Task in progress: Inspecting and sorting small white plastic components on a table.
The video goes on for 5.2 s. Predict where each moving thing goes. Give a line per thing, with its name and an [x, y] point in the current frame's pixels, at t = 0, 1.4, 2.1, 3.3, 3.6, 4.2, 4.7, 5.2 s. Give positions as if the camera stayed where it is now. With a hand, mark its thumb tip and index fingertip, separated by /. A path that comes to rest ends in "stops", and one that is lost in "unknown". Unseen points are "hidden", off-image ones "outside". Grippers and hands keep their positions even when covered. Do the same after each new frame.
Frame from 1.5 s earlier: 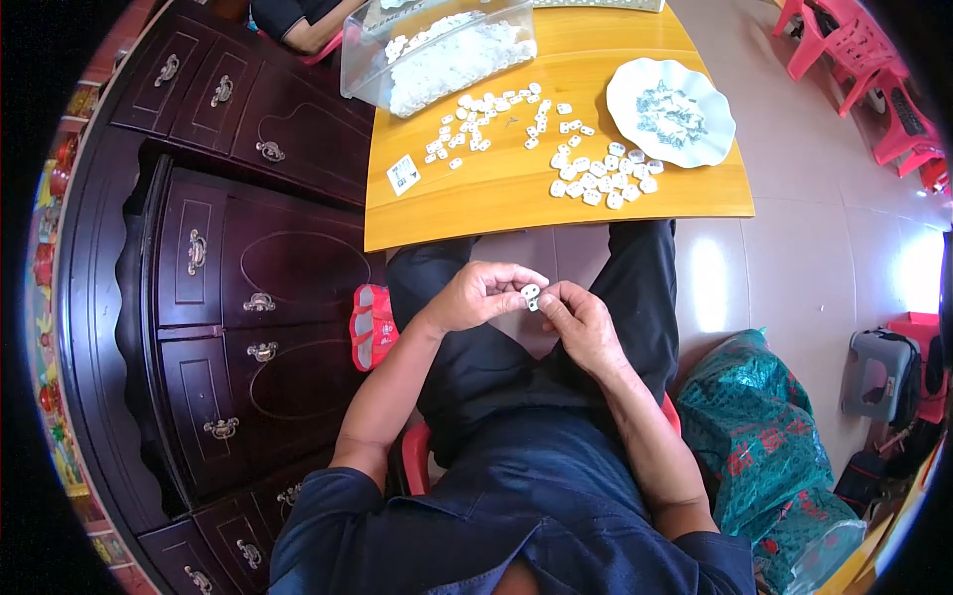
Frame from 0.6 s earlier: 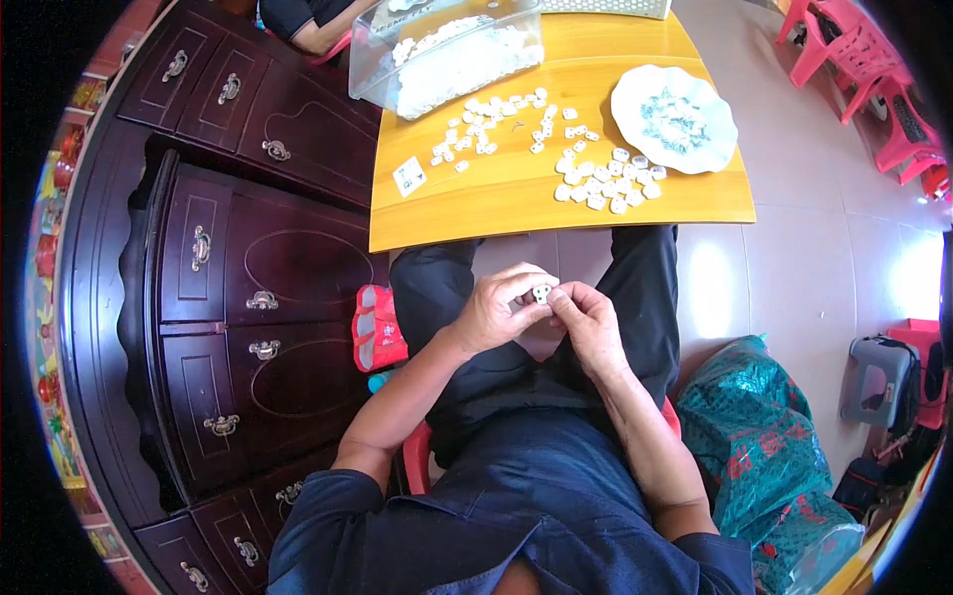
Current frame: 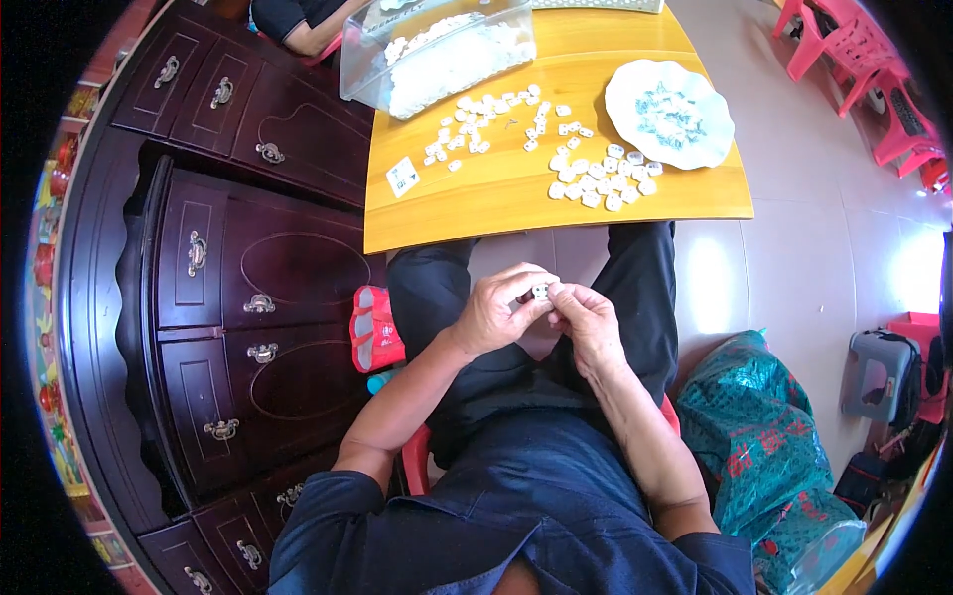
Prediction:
white plastic housing: [539, 292] [546, 175] stops
small white plastic insert: hidden hidden hidden hidden hidden [510, 228] [532, 272] [535, 276]
left hand: [551, 302]/[553, 280] [539, 171]/[537, 157] [509, 179]/[505, 162] [471, 268]/[468, 267] [467, 270]/[467, 272] [481, 242]/[484, 243] [514, 272]/[512, 272] [520, 274]/[518, 275]
right hand: [554, 287]/[545, 297] [555, 289]/[546, 284] [554, 290]/[546, 285] [497, 145]/[500, 134] [496, 144]/[503, 139] [515, 231]/[512, 229] [539, 275]/[535, 266] [540, 277]/[538, 268]

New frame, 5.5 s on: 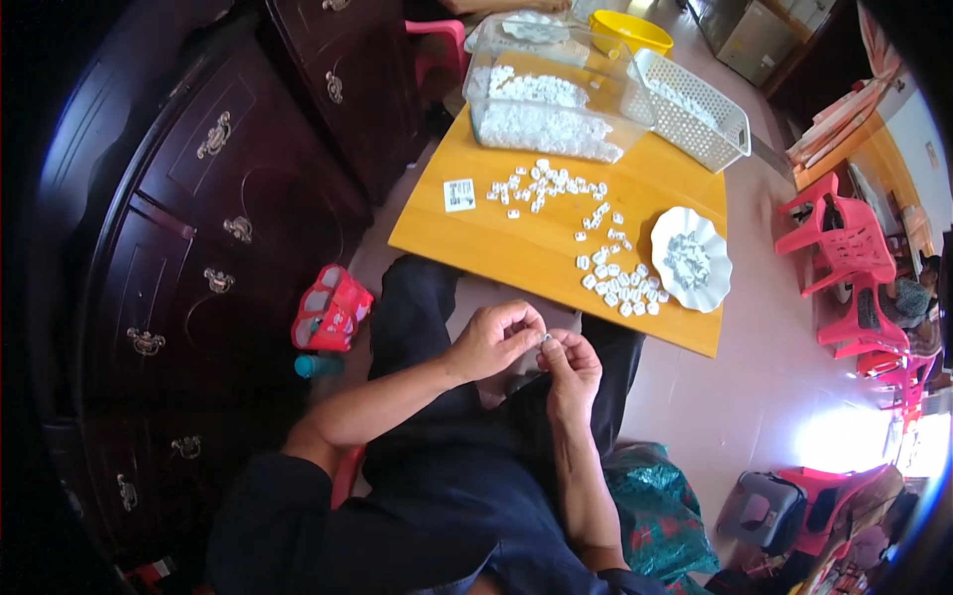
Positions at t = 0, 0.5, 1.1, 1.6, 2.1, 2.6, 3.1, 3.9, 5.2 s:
small white plastic insert: [546, 339] [564, 336] [563, 334] [578, 327] [576, 325] [558, 332] [555, 335] [552, 337] [545, 337]
white plastic housing: hidden hidden hidden [553, 376] [551, 354] [548, 325] [546, 327] stops
left hand: [541, 335]/[539, 333] [553, 186]/[553, 181] [558, 188]/[554, 183] [553, 370]/[555, 365] [548, 355]/[557, 346] [544, 327]/[552, 317] [542, 330]/[550, 320] [540, 333]/[547, 320] [539, 334]/[545, 326]
right hand: [550, 340]/[550, 333] [570, 336]/[570, 332] [569, 336]/[567, 331] [580, 331]/[579, 325] [582, 331]/[581, 324] [564, 336]/[562, 332] [561, 338]/[558, 334] [558, 340]/[557, 337] [550, 338]/[541, 338]

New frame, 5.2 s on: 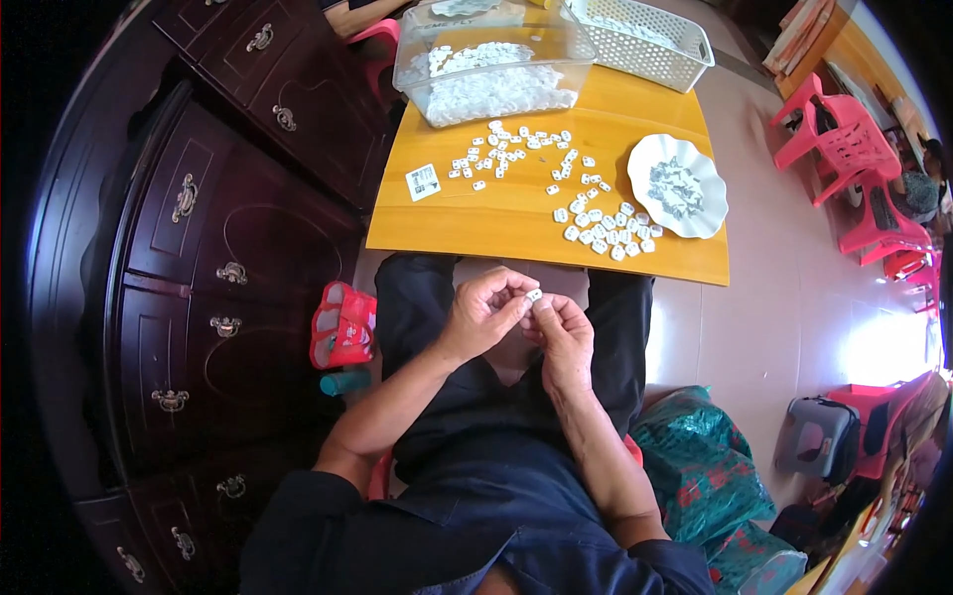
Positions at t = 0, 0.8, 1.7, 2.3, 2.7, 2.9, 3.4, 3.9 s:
white plastic housing: [533, 295] [530, 296] [534, 300] [538, 298] [537, 262] [536, 218] [553, 204] [553, 204]
left hand: [528, 298]/[532, 288] [524, 302]/[529, 291] [532, 310]/[541, 286] [540, 304]/[547, 287] [534, 268]/[539, 251] [539, 225]/[538, 211] [537, 169]/[539, 160] [537, 180]/[531, 181]
right hand: [542, 300]/[533, 302] [540, 298]/[530, 298] [551, 296]/[533, 297] [556, 297]/[539, 300] [559, 287]/[543, 283] [543, 297]/[532, 294] stops

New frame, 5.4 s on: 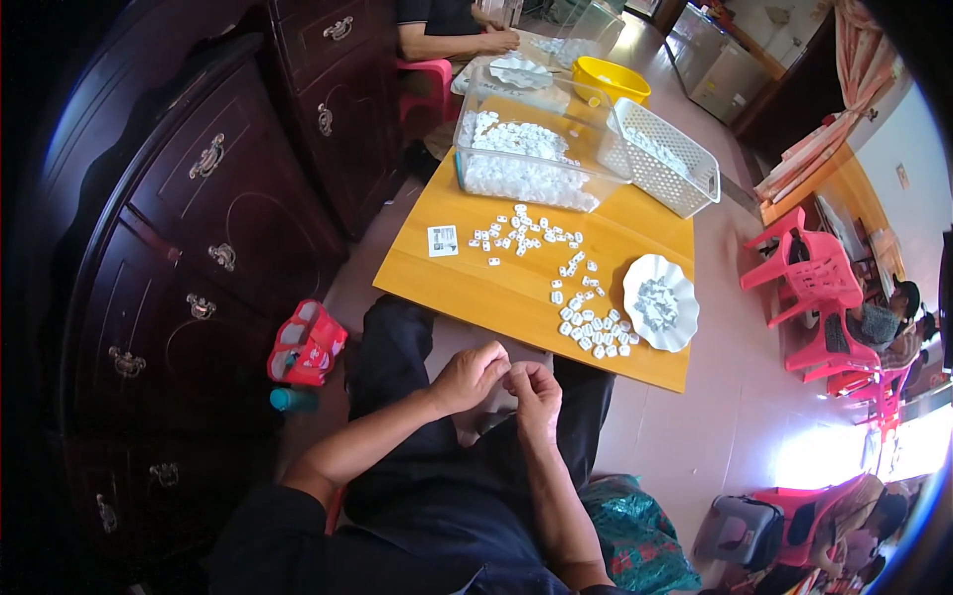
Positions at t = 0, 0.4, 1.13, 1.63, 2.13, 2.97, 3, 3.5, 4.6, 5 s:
left hand: [506, 362]/[500, 362] [495, 353]/[491, 356] [473, 364]/[470, 368] [475, 368]/[471, 372] [473, 366]/[471, 369] [497, 349]/[494, 357] [498, 351]/[495, 359] [513, 368]/[508, 374] stops
right hand: [518, 365]/[510, 370] [525, 327]/[525, 334] [533, 255]/[533, 254] [519, 264]/[526, 266] [516, 259]/[520, 256] [498, 359]/[504, 362] [498, 361]/[504, 363] [523, 375]/[515, 375] stops

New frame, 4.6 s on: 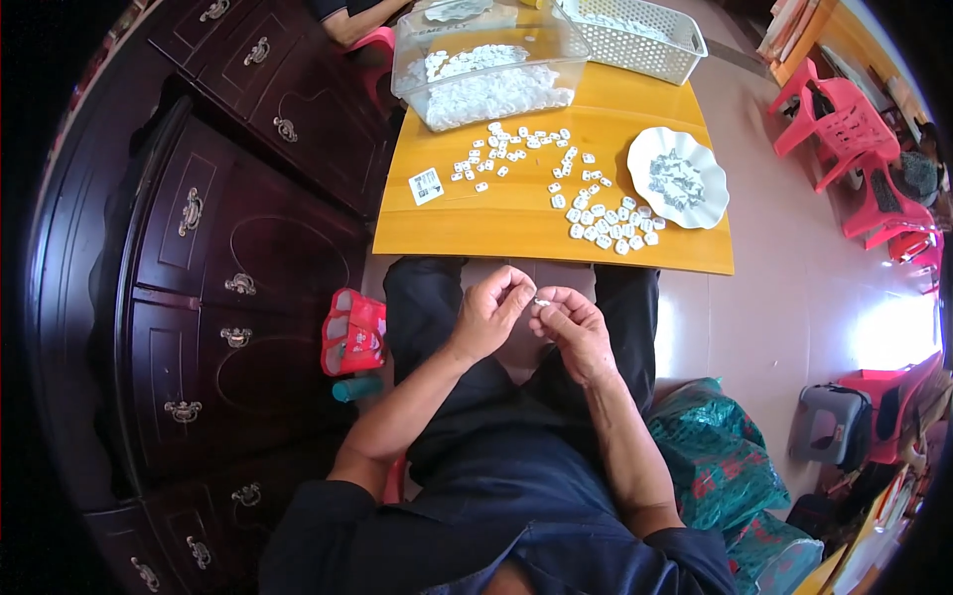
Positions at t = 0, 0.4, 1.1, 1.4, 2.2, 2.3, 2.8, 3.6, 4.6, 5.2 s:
small white plastic insert: [542, 302] [542, 306] [541, 303] [539, 304] [554, 297] [555, 296] [559, 299] [564, 297] [544, 309] [543, 309]
white plastic housing: hidden hidden hidden hidden hidden hidden hidden [536, 219] [533, 297] [536, 300]
left hand: [532, 287]/[529, 292] [532, 290]/[529, 294] [535, 290]/[531, 296] [534, 294]/[530, 297] [524, 241]/[529, 243] [524, 210]/[527, 208] [561, 130]/[569, 126] [538, 224]/[544, 213] [527, 305]/[536, 289] [531, 308]/[539, 292]
right hand: [549, 302]/[543, 294] [548, 302]/[541, 297] [545, 307]/[555, 292] [543, 308]/[556, 299] [557, 299]/[573, 297] [560, 300]/[575, 297] [563, 303]/[574, 298] [568, 300]/[578, 295] [550, 309]/[553, 303] [549, 310]/[551, 304]

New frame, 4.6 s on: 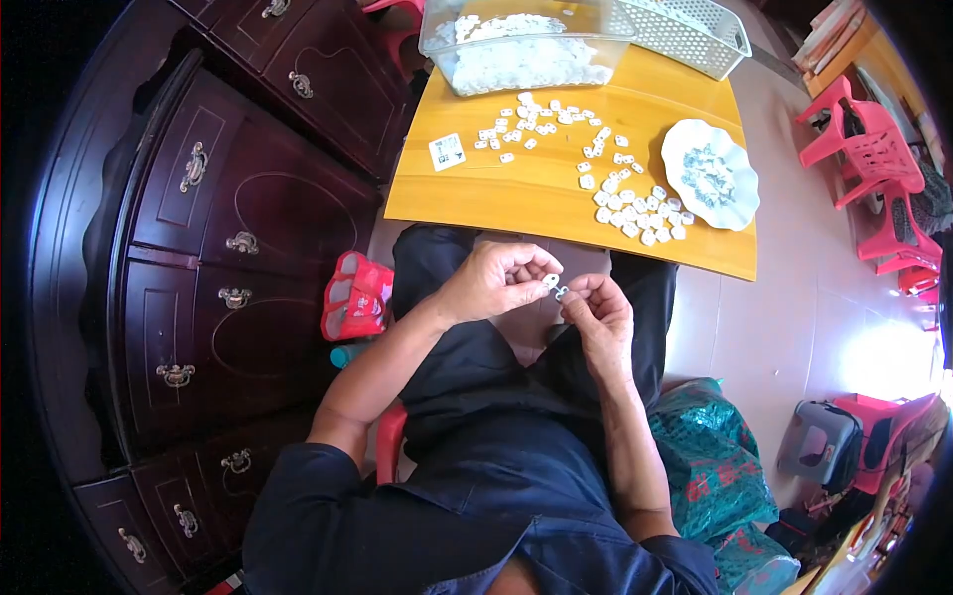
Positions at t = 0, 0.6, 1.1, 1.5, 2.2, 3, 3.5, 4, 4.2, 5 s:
white plastic housing: [551, 280] [553, 283] [558, 286] [561, 288] [559, 292] [559, 278] [591, 207] [585, 206] [585, 206] hidden
left hand: [545, 288]/[555, 271] [548, 291]/[558, 275] [553, 291]/[564, 280] [562, 307]/[570, 264] [561, 296]/[563, 278] [558, 280]/[558, 266] [586, 206]/[590, 190] [566, 158]/[564, 141] [563, 176]/[560, 155] [507, 251]/[507, 248]
right hand: [568, 294]/[571, 287] [567, 295]/[569, 288] [567, 293]/[569, 286] [567, 288]/[559, 286] [575, 287]/[561, 288] [573, 279]/[559, 280] [548, 306]/[537, 303] [546, 306]/[535, 302] [550, 305]/[539, 300] [565, 154]/[565, 147]

